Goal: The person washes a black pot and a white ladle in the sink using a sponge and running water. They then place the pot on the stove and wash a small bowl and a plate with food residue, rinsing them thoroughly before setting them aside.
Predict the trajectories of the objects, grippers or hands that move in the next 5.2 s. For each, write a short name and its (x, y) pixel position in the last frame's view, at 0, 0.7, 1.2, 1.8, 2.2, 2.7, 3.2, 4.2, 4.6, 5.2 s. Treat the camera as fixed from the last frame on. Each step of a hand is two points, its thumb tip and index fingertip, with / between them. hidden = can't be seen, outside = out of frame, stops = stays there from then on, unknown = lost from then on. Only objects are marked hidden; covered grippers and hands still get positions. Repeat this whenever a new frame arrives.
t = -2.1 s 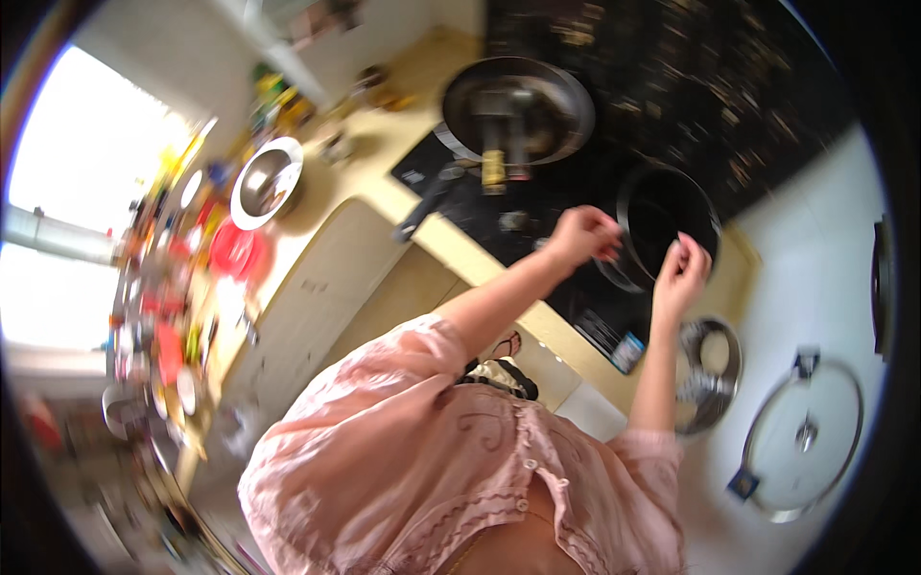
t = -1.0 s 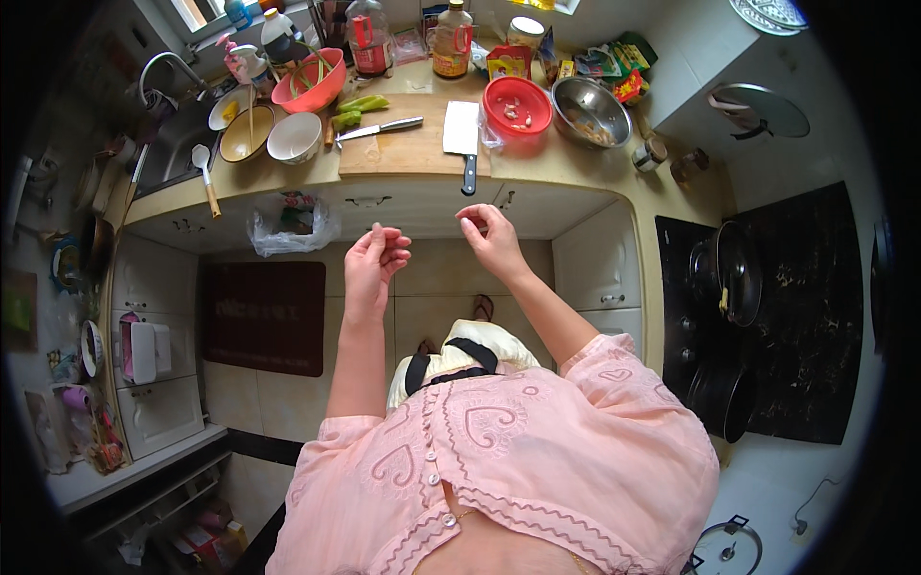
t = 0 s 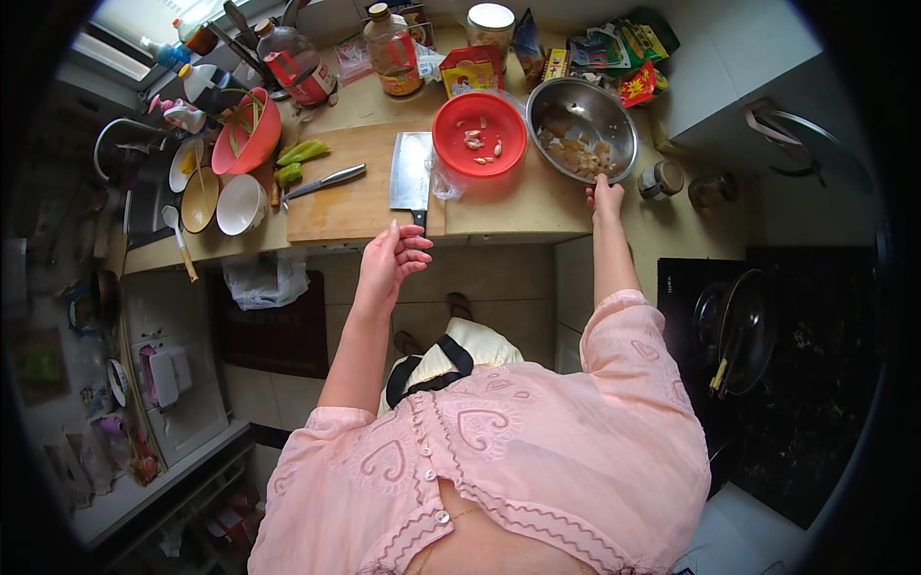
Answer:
steel bowl with food cubes: (581, 131) (396, 299) (187, 464) (190, 436) (197, 378) (191, 362) (205, 357) (516, 234) (529, 165) (529, 165)
left hand: (393, 224)/(418, 232) (303, 265)/(319, 269) (177, 526)/(168, 504) (177, 458)/(180, 444) (183, 408)/(188, 410) (180, 392)/(183, 393) (190, 367)/(191, 366) (467, 228)/(459, 233) (454, 219)/(460, 213) (228, 321)/(239, 318)
right hand: (601, 173)/(604, 184) (520, 265)/(513, 260) (250, 481)/(244, 433) (217, 351)/(228, 337) (246, 302)/(248, 295) (233, 289)/(233, 285) (263, 318)/(266, 304) (541, 290)/(541, 285) (544, 226)/(548, 222) (276, 297)/(278, 299)

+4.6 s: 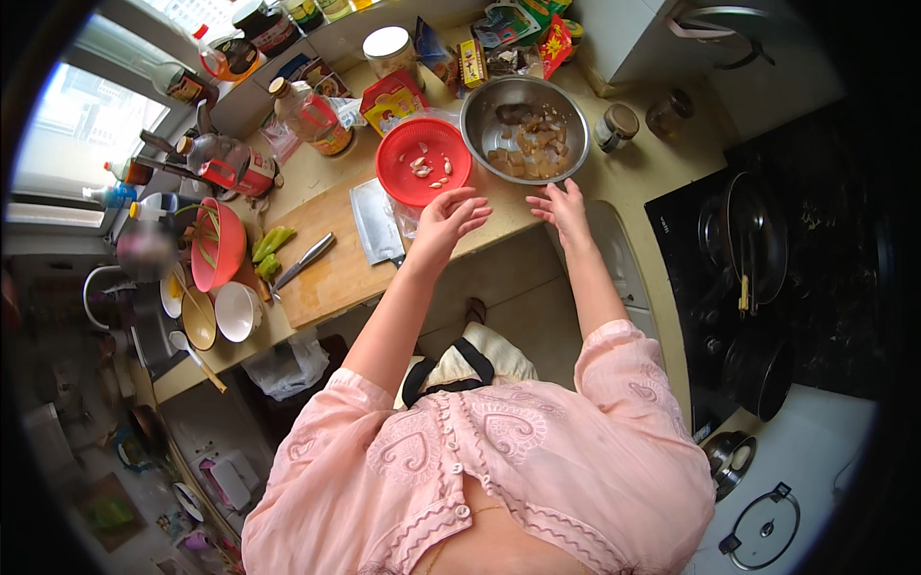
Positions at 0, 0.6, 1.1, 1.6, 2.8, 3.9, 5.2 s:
round metal sink strainer: hidden hidden (178, 320) (178, 320) (178, 320) (170, 320) (149, 342)
left hand: (471, 198)/(473, 193) (281, 362)/(291, 357) (243, 485)/(245, 480) (199, 484)/(201, 478) (184, 360)/(185, 353) (184, 355)/(185, 346) unknown
right hand: (551, 184)/(552, 180) (323, 324)/(325, 326) (234, 442)/(239, 443) (190, 446)/(195, 448) (202, 308)/(203, 300) (188, 308)/(191, 304) (167, 321)/(167, 317)

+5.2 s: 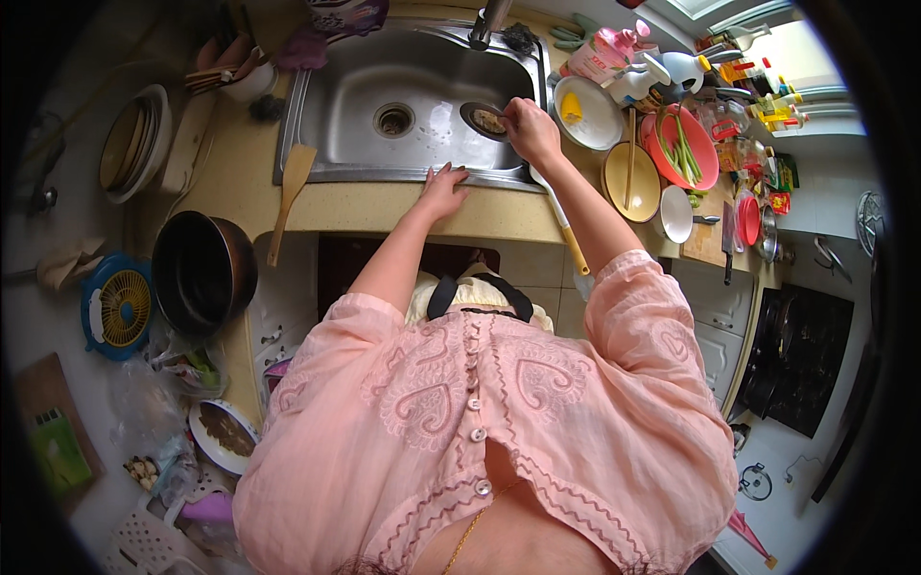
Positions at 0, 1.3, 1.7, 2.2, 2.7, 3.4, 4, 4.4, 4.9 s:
round metal sink strainer: (486, 121) (497, 138) (500, 142) (545, 148) (654, 270) (636, 272) (612, 269) (614, 270) (607, 275)
right hand: (503, 120)/(510, 117) (512, 135)/(520, 133) (515, 141)/(522, 139) (555, 149)/(564, 152) (652, 265)/(656, 264) (629, 275)/(633, 273) (612, 276)/(609, 274) stops

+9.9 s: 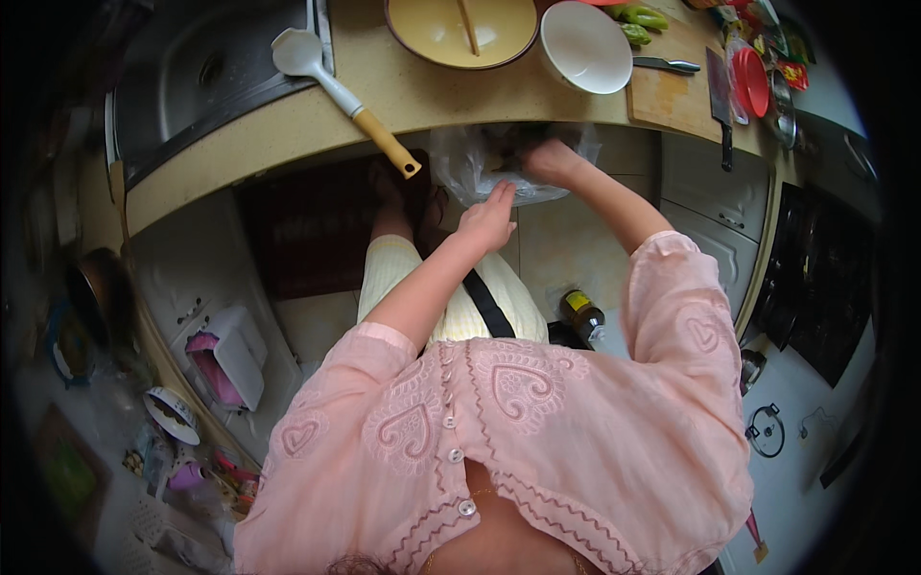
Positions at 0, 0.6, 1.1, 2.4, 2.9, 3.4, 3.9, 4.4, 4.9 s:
round metal sink strainer: hidden (512, 157) (526, 153) (311, 72) (213, 65) (229, 69) (211, 72) stops
left hand: (510, 230)/(508, 189) (509, 229)/(506, 188) (507, 226)/(505, 185) (316, 155)/(321, 161) (186, 128)/(195, 133) (188, 134)/(197, 139) (191, 100)/(200, 104) (192, 31)/(209, 24) (209, 20)/(218, 13)
right hand: (535, 156)/(530, 150) (539, 161)/(537, 161) (551, 161)/(557, 161) (407, 87)/(420, 81) (234, 65)/(240, 74) (247, 80)/(255, 89) outside outside (220, 12)/(218, 19)

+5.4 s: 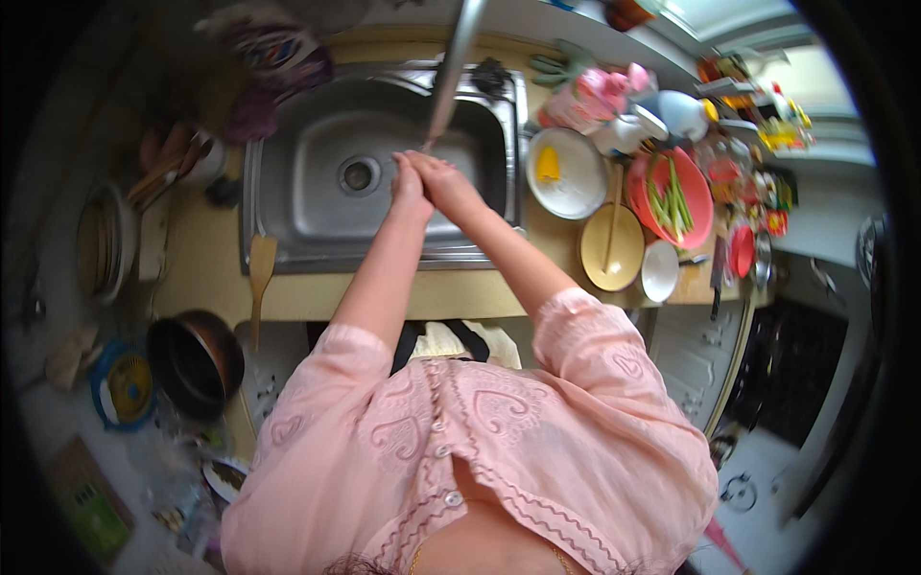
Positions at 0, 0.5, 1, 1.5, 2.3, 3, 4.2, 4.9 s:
metal faucet lever: hidden hidden hidden hidden hidden (439, 89) (456, 105) hidden
left hand: (404, 149)/(430, 157) (414, 145)/(432, 143) (394, 135)/(423, 140) (413, 129)/(429, 134) (417, 139)/(443, 143) (428, 154)/(438, 154) (339, 255)/(325, 243) (269, 491)/(267, 485)
right hand: (420, 176)/(410, 156) (432, 145)/(418, 149) (416, 147)/(404, 150) (424, 155)/(416, 138) (438, 149)/(437, 139) (437, 105)/(442, 94) (382, 184)/(373, 177) (251, 453)/(252, 436)

